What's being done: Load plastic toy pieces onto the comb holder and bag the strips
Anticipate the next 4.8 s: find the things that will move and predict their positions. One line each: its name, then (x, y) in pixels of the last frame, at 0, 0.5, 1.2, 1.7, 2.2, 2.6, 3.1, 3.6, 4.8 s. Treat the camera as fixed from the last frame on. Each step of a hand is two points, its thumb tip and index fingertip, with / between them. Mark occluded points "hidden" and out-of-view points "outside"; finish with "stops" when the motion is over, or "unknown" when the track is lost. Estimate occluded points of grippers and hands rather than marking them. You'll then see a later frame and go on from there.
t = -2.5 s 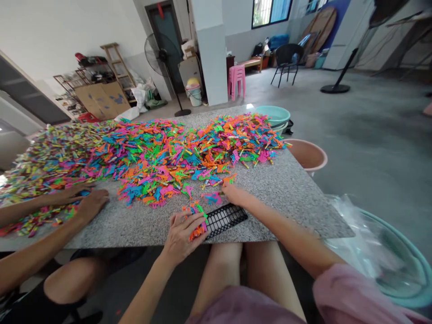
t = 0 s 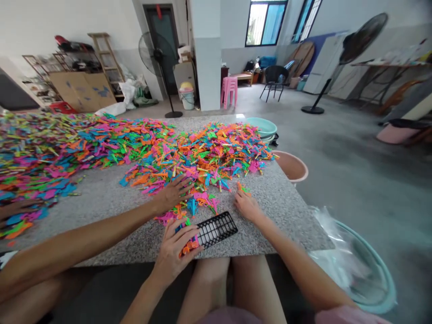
black comb holder: (211, 231) (212, 241) (213, 239) (211, 241) (211, 242) (212, 240) (211, 239) (210, 239) (211, 242)
orange and green toy gun: (242, 189) (250, 192) (193, 230) (193, 230) (192, 232) hidden hidden hidden hidden
pink and orange toy gun: hidden hidden hidden hidden (240, 207) (234, 197) (209, 237) (201, 247) (197, 244)
blue toy gun: (192, 205) (192, 205) (192, 205) (192, 205) (192, 205) (192, 205) (192, 205) (192, 205) (240, 210)
left hand: (199, 247)/(200, 234) (196, 256)/(197, 243) (196, 254)/(197, 243) (194, 255)/(197, 246) (196, 256)/(200, 245) (195, 258)/(202, 246) (196, 258)/(203, 247) (202, 257)/(206, 241) (195, 254)/(199, 246)
right hand: (234, 205)/(232, 203) (246, 205)/(247, 203) (193, 233)/(191, 223) (217, 207)/(217, 203) (247, 201)/(242, 199) (241, 210)/(237, 209) (207, 251)/(207, 244) (206, 256)/(201, 245) (250, 218)/(251, 217)

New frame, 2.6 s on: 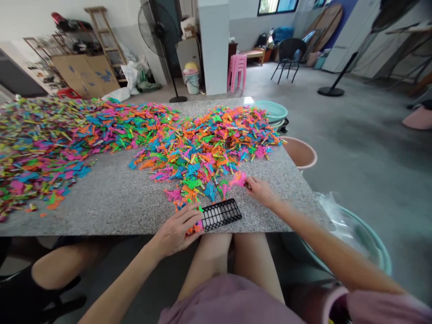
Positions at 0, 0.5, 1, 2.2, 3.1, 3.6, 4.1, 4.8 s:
pink and orange toy gun: (238, 180) (212, 215) (205, 222) (201, 219) hidden hidden hidden hidden
blue toy gun: (210, 191) (210, 191) (210, 191) (243, 191) (199, 204) (200, 204) (200, 203) hidden
pink and green toy gun: (223, 189) (223, 189) (223, 189) (223, 189) (223, 189) (229, 181) (241, 188) (216, 214)
left hand: (199, 230)/(206, 220) (200, 230)/(207, 221) (205, 229)/(210, 216) (199, 226)/(203, 220) (198, 232)/(205, 221) (195, 239)/(206, 219) (196, 241)/(207, 220) (199, 240)/(207, 218)
right hand: (244, 192)/(240, 191) (211, 226)/(211, 220) (210, 230)/(205, 221) (252, 200)/(254, 199) (207, 205)/(202, 204) (234, 190)/(229, 192) (238, 204)/(238, 201) (211, 225)/(213, 225)

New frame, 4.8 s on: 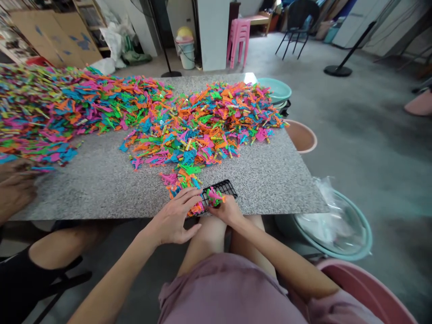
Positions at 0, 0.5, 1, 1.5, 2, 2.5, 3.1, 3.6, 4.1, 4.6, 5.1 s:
black comb holder: (211, 196) (213, 193) (204, 204) (203, 202) (203, 201) (201, 203) (193, 201) (194, 203) (191, 201) (193, 201) (195, 201)
pink and green toy gun: (215, 197) (204, 202) (194, 207) (192, 206) hidden hidden hidden hidden hidden hidden hidden
green toy gun: (191, 168) (191, 168) (191, 168) (205, 176) (192, 190) (185, 190) (177, 191) hidden hidden hidden hidden
blue and green toy gun: hidden hidden hidden hidden hidden hidden (225, 173) (242, 172) (199, 200) (186, 204) (189, 205)
left hand: (197, 222)/(206, 202) (204, 210)/(208, 197) (193, 214)/(197, 205) (191, 216)/(194, 206) (193, 213)/(195, 205) (193, 215)/(198, 205) (183, 213)/(188, 206) (184, 213)/(190, 202) (184, 214)/(190, 204) (186, 214)/(189, 204) (189, 212)/(190, 202)
right hand: (209, 208)/(211, 208) (207, 212)/(202, 206) (199, 181)/(199, 178) (209, 186)/(207, 185) (192, 191)/(190, 192) (200, 170)/(196, 169) (235, 179)/(232, 177) (237, 180)/(237, 180) (197, 212)/(196, 207) (220, 174)/(215, 175) (235, 181)/(233, 184)

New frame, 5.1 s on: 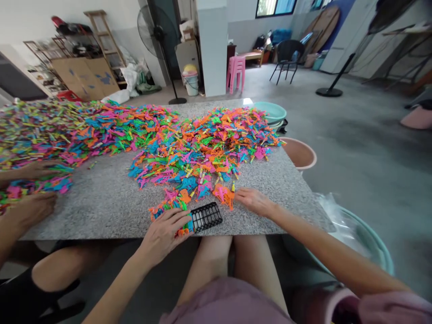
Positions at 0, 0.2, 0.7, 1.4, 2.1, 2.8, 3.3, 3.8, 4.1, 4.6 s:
pink and orange toy gun: (221, 193) (219, 192) (213, 192) (205, 192) (189, 201) (189, 206) hidden hidden hidden hidden
orange toy gun: (229, 198) (229, 198) (229, 198) (229, 198) (229, 198) (223, 203) (220, 210) (192, 222) (191, 223) (189, 226)
left hand: (190, 232)/(192, 220) (188, 234)/(191, 222) (187, 235)/(190, 223) (187, 234)/(191, 222) (187, 233)/(193, 223) (188, 234)/(192, 225) (193, 237)/(193, 222) (195, 236)/(194, 218) (197, 233)/(197, 218) (199, 238)/(195, 223)
right hand: (236, 199)/(234, 201) (213, 194)/(214, 196) (223, 190)/(223, 194) (203, 207)/(203, 197) (191, 211)/(187, 210) (229, 200)/(225, 202) (210, 221)/(210, 218) (200, 232)/(198, 226) (200, 236)/(195, 229) (221, 195)/(218, 194)

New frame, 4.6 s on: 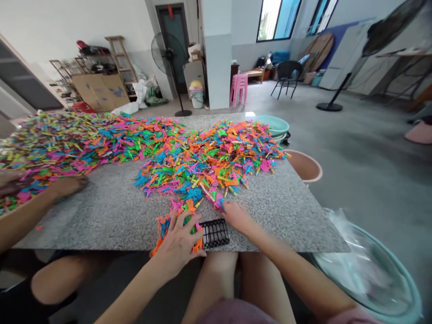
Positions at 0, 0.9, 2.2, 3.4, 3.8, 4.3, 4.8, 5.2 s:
black comb holder: (204, 235) (205, 232) (206, 232) (203, 235) (202, 230) (200, 232) (199, 230) (198, 227)
pink and blue toy gun: (219, 202) hidden (236, 206) (198, 217) (197, 215) (195, 218) hidden hidden
pink and green toy gun: hidden hidden (221, 198) (221, 198) (221, 198) (231, 212) (208, 227) (201, 228)
left hand: (206, 253)/(202, 236) (193, 246)/(205, 235) (194, 246)/(204, 235) (197, 242)/(201, 237) (195, 243)/(200, 236) (198, 241)/(200, 237) (200, 246)/(201, 233) (203, 242)/(203, 223)
right hand: (227, 207)/(224, 205) (213, 205)/(207, 205) (227, 215)/(232, 218) (209, 211)/(202, 206) (207, 196)/(205, 195) (214, 227)/(218, 225) (207, 241)/(209, 239) (207, 243)/(207, 240)

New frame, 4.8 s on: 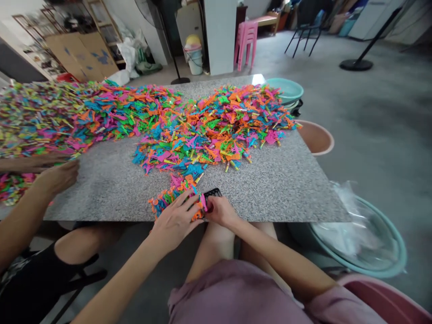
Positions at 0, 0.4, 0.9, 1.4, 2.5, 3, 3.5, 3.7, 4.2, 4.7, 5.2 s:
pink and green toy gun: (203, 203) (197, 203) (198, 211) (199, 207) hidden hidden hidden hidden hidden hidden hidden
orange and green toy gun: hidden hidden hidden (234, 175) (198, 193) (195, 192) (194, 191) hidden hidden hidden hidden
green and pink toy gun: hidden hidden hidden hidden (243, 167) (246, 169) (229, 192) (213, 201) (210, 203) (199, 207) (203, 206)
left hand: (201, 219)/(201, 207) (203, 216)/(203, 198) (198, 212)/(203, 205) (190, 217)/(201, 208) (193, 217)/(200, 208) (197, 217)/(204, 205) (200, 218)/(201, 208) (199, 218)/(201, 209) (201, 218)/(205, 193) (204, 214)/(204, 207) (203, 216)/(205, 206)
right hand: (208, 214)/(209, 212) (208, 215)/(208, 213) (239, 169)/(239, 162) (238, 190)/(240, 189) (199, 197)/(194, 193) (258, 169)/(252, 166) (217, 207)/(214, 202) (207, 216)/(206, 213) (207, 216)/(207, 215) (213, 201)/(211, 194) (239, 171)/(233, 168)

